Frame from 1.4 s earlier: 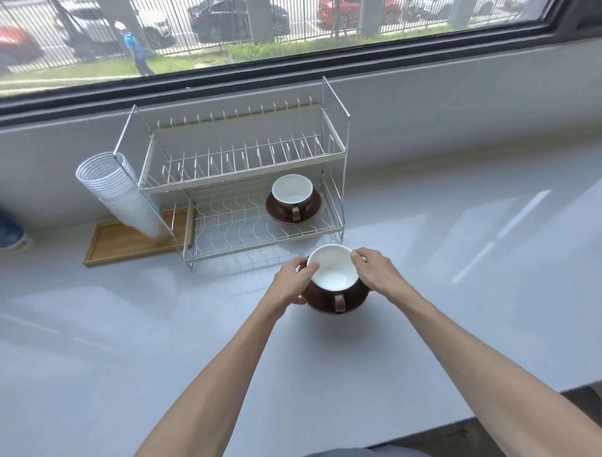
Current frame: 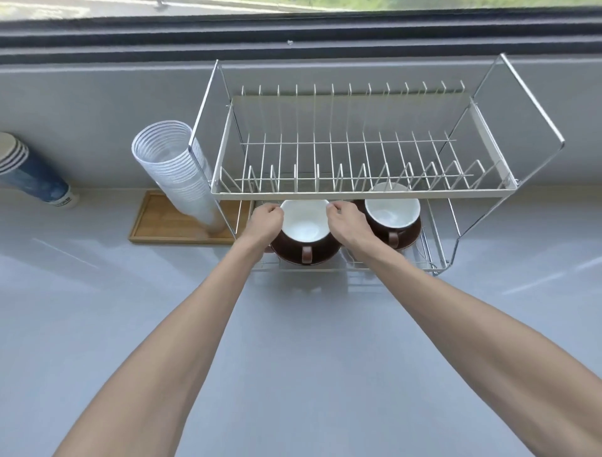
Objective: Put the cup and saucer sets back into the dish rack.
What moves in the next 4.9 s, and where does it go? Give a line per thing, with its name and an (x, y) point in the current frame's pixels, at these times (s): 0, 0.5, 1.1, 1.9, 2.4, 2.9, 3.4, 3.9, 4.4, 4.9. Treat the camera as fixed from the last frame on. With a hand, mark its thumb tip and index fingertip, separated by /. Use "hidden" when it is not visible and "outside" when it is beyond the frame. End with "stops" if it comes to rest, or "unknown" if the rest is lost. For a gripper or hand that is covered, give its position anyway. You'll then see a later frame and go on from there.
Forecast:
brown cup and saucer set: (306, 232) (300, 220) stops
left hand: (275, 211)/(282, 208) (274, 204)/(279, 207) (281, 211)/(280, 208) (376, 231)/(369, 202) (382, 208)/(368, 211) (371, 209)/(358, 208) (373, 211)/(359, 209) (343, 247)/(337, 237) (283, 226)/(275, 209) (281, 212)/(268, 199)
right hand: (331, 203)/(322, 215) (328, 205)/(320, 207) (333, 215)/(337, 224) (401, 234)/(406, 204) (411, 207)/(417, 206) (417, 205)/(412, 203) (417, 206)/(415, 205) (378, 210)/(368, 205) (337, 215)/(338, 209) (317, 210)/(326, 202)

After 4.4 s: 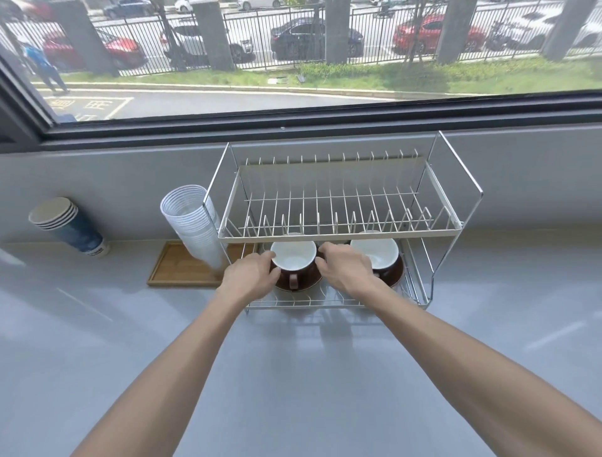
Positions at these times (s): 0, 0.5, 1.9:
left hand: (277, 265)/(271, 252) (276, 254)/(267, 244) (285, 286)/(283, 277)
right hand: (323, 255)/(325, 251) (308, 252)/(317, 246) (320, 280)/(326, 288)

